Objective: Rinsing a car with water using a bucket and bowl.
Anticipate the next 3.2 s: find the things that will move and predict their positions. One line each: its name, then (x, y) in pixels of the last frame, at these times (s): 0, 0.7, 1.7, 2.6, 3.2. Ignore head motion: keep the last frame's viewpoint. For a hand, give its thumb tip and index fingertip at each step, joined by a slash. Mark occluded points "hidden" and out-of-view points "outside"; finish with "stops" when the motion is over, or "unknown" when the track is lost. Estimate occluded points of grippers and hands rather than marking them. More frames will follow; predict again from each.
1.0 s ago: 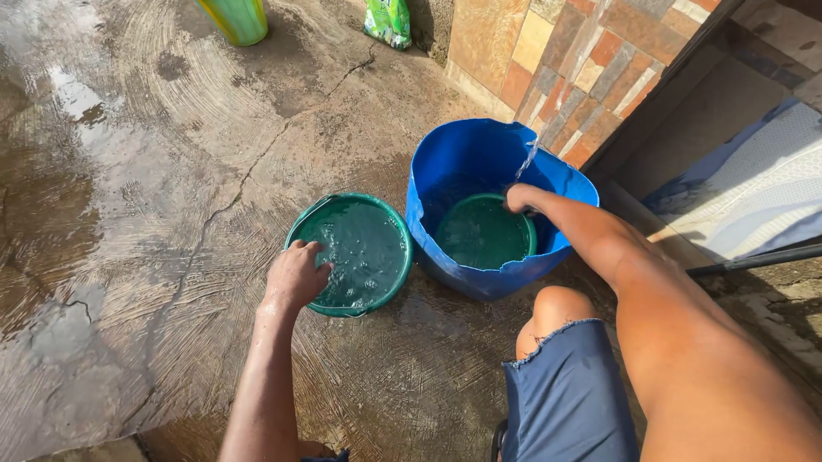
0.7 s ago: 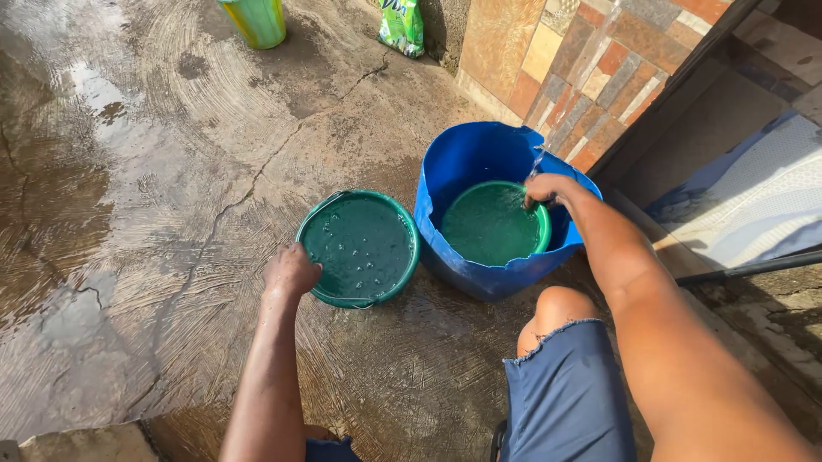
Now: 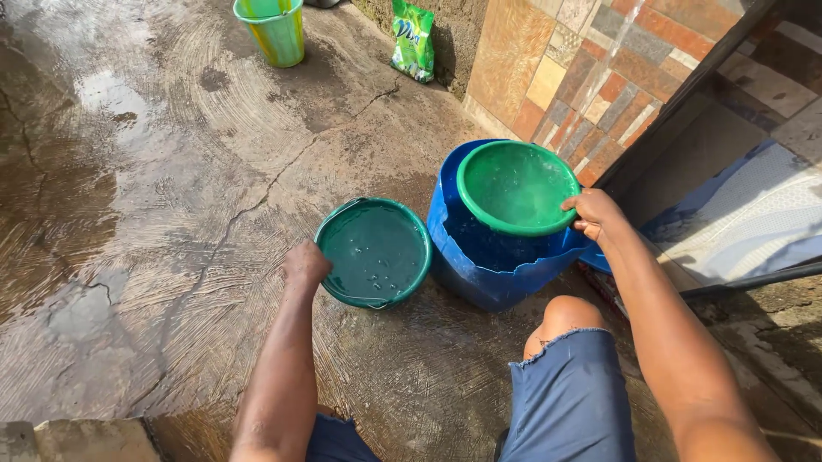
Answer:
green plastic bowl: (518, 187) (465, 190) (415, 208) (439, 187) (442, 194)
left hand: (324, 265)/(313, 255) (382, 210)/(385, 213) (368, 219)/(382, 221) (363, 211)/(369, 217) (362, 199)/(363, 213)
right hand: (559, 205)/(564, 202) (512, 216)/(514, 202) (445, 234)/(440, 225) (477, 220)/(453, 206) (476, 227)/(450, 216)

